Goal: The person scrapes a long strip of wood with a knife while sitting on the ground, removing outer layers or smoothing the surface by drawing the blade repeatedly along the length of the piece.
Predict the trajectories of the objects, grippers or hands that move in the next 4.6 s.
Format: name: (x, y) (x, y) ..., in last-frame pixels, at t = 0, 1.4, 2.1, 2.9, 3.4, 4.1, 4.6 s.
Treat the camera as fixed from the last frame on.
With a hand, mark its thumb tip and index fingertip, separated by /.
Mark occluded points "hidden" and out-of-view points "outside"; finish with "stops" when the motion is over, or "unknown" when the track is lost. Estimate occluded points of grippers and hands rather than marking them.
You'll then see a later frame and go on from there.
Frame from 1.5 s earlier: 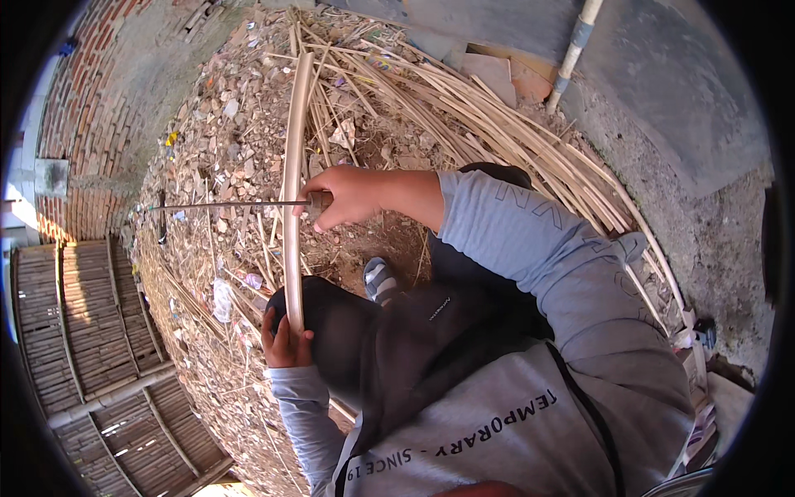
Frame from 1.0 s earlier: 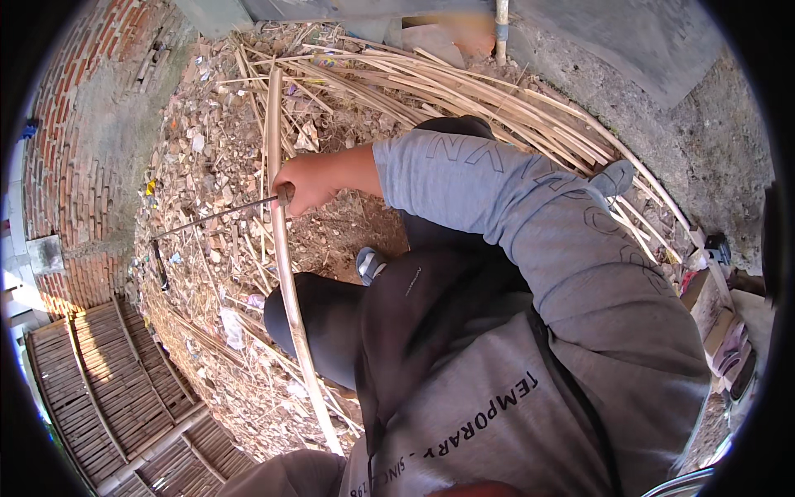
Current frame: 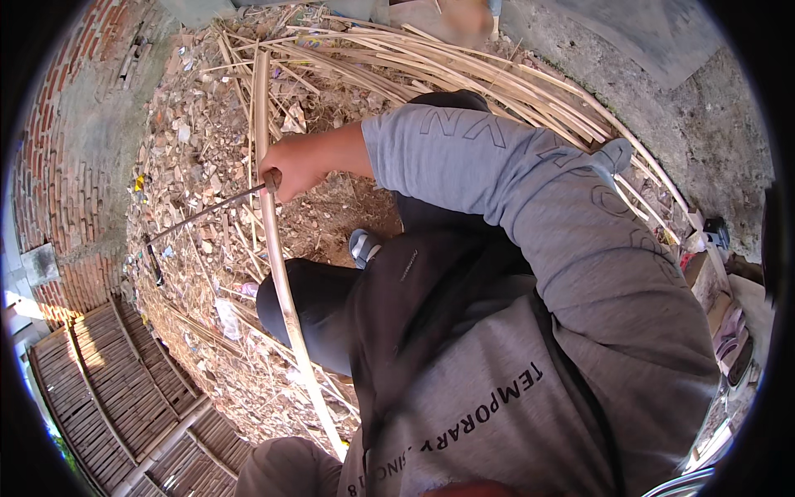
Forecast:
long knife with wooden handle: (214, 207) (247, 209) (257, 205) (272, 215) (266, 206) stops
right hand: (285, 202)/(277, 190) (297, 173)/(286, 157) (313, 171)/(310, 156) (323, 175)/(321, 161) stops

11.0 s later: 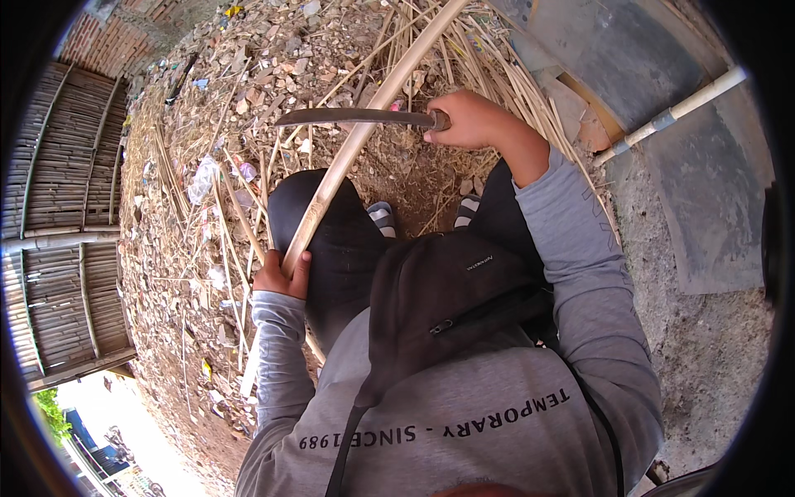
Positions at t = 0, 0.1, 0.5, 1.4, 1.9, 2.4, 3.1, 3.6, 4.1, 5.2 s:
long knife with wooden handle: (363, 116) (362, 116) (377, 82) (385, 89) (361, 135) (359, 141) (380, 96) (372, 117) stops
long wide bamboo strip: (338, 169) (338, 169) (340, 165) (351, 159) (346, 157) stops
right hand: (434, 137)/(440, 123) (434, 136)/(439, 123) (448, 118)/(448, 106) (450, 125)/(452, 117) (441, 142)/(441, 133) (437, 147)/(440, 134) (443, 132)/(449, 122) (442, 137)/(445, 127) stops

